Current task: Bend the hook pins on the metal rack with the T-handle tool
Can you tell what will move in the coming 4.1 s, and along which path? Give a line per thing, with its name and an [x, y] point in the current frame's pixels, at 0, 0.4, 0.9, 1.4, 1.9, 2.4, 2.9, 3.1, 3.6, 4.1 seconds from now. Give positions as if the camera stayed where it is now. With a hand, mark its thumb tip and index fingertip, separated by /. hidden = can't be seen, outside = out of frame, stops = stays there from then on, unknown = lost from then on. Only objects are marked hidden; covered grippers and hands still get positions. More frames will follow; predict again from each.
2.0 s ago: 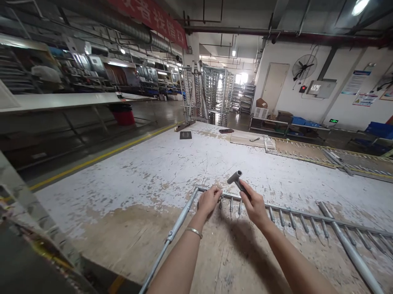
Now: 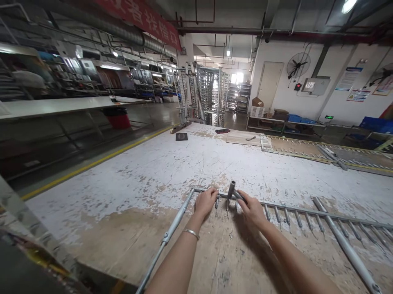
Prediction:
gray metal T-handle tool: [235, 192] [250, 191] [243, 184] [234, 192] [237, 184] [237, 191] [237, 188] [236, 193] [241, 184] [243, 183]
left hand: [216, 190]/[217, 195] [218, 203]/[220, 203] [226, 195]/[225, 197] [227, 195]/[226, 196] [227, 196]/[227, 196] [226, 197]/[226, 197] [227, 198]/[227, 197] [226, 198]/[227, 197] [226, 197]/[227, 197] [225, 193]/[226, 196]
right hand: [240, 198]/[237, 190] [255, 198]/[252, 192] [247, 197]/[245, 184] [241, 198]/[237, 187] [242, 195]/[238, 184] [245, 196]/[241, 186] [242, 198]/[238, 188] [244, 199]/[239, 189] [246, 194]/[242, 184] [248, 191]/[244, 181]

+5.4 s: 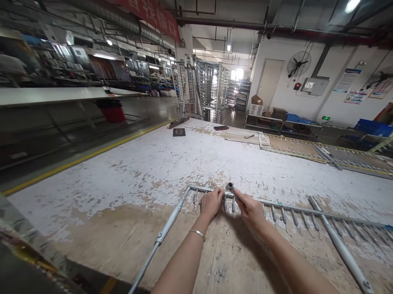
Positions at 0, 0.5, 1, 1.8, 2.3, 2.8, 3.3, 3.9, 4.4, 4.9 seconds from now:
gray metal T-handle tool: [232, 189] [230, 190] [232, 190] [234, 193] [242, 189] [257, 194] [257, 189] [242, 189] [246, 186] [239, 192]
right hand: [239, 200]/[233, 189] [237, 200]/[232, 190] [239, 200]/[233, 190] [243, 199]/[238, 188] [248, 200]/[243, 190] [263, 203]/[258, 193] [263, 197]/[259, 188] [248, 201]/[244, 190] [249, 198]/[244, 186] [247, 201]/[242, 190]

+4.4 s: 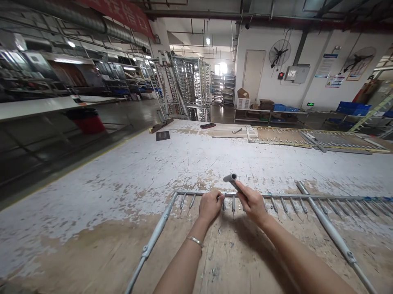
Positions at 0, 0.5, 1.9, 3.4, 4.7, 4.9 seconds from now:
gray metal T-handle tool: [234, 182] [229, 189] [230, 186] [244, 177] [237, 182] [232, 192]
right hand: [238, 193]/[232, 183] [237, 197]/[231, 187] [238, 196]/[232, 187] [245, 190]/[241, 178] [242, 193]/[237, 181] [239, 198]/[233, 188]

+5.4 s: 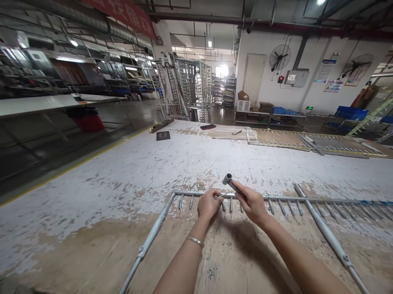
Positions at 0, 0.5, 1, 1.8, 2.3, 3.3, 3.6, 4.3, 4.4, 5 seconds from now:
gray metal T-handle tool: [232, 183] [230, 192] [231, 190] [239, 182] [235, 183] [236, 181] [236, 182] [235, 185] [229, 194] [230, 188]
right hand: [237, 196]/[232, 185] [238, 197]/[232, 187] [238, 198]/[234, 189] [245, 192]/[241, 182] [240, 196]/[234, 185] [241, 195]/[235, 184] [242, 196]/[236, 186] [240, 198]/[234, 186] [239, 200]/[232, 189] [237, 199]/[231, 188]

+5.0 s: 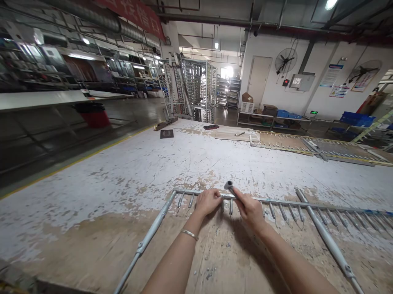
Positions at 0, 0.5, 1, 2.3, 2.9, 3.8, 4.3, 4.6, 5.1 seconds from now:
gray metal T-handle tool: [232, 189] [249, 187] [257, 188] [237, 187] [239, 193] [248, 184] [242, 192] [240, 195] [248, 185]
left hand: [221, 198]/[219, 200] [220, 197]/[222, 197] [227, 201]/[228, 204] [231, 197]/[230, 200] [230, 199]/[231, 201] [229, 199]/[231, 201] [229, 199]/[231, 201] [230, 199]/[231, 201] [229, 196]/[230, 199]
right hand: [238, 200]/[232, 189] [255, 198]/[252, 187] [264, 198]/[261, 188] [244, 199]/[238, 188] [246, 200]/[240, 191] [252, 196]/[246, 184] [249, 201]/[243, 191] [248, 202]/[241, 193] [253, 195]/[249, 184]

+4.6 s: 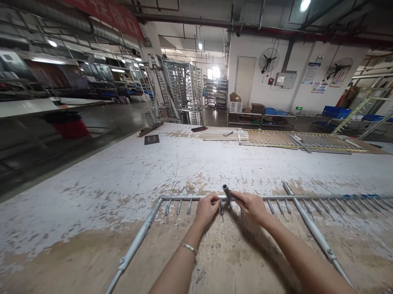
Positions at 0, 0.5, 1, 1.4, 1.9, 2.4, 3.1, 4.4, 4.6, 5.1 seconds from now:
gray metal T-handle tool: [229, 194] [235, 182] [226, 192] [229, 186] [235, 184] [230, 191] [233, 187] [245, 184] [239, 193] [238, 188]
left hand: [220, 199]/[221, 200] [218, 195]/[221, 199] [218, 195]/[218, 198] [218, 194]/[218, 198] [218, 195]/[219, 199] [218, 195]/[219, 199] [217, 195]/[219, 199] [228, 201]/[226, 200] stops
right hand: [237, 199]/[230, 191] [241, 192]/[237, 181] [233, 200]/[228, 191] [235, 196]/[230, 186] [239, 196]/[233, 184] [238, 199]/[232, 189] [239, 198]/[234, 187] [251, 197]/[247, 184] [245, 200]/[240, 189] [244, 199]/[239, 188]

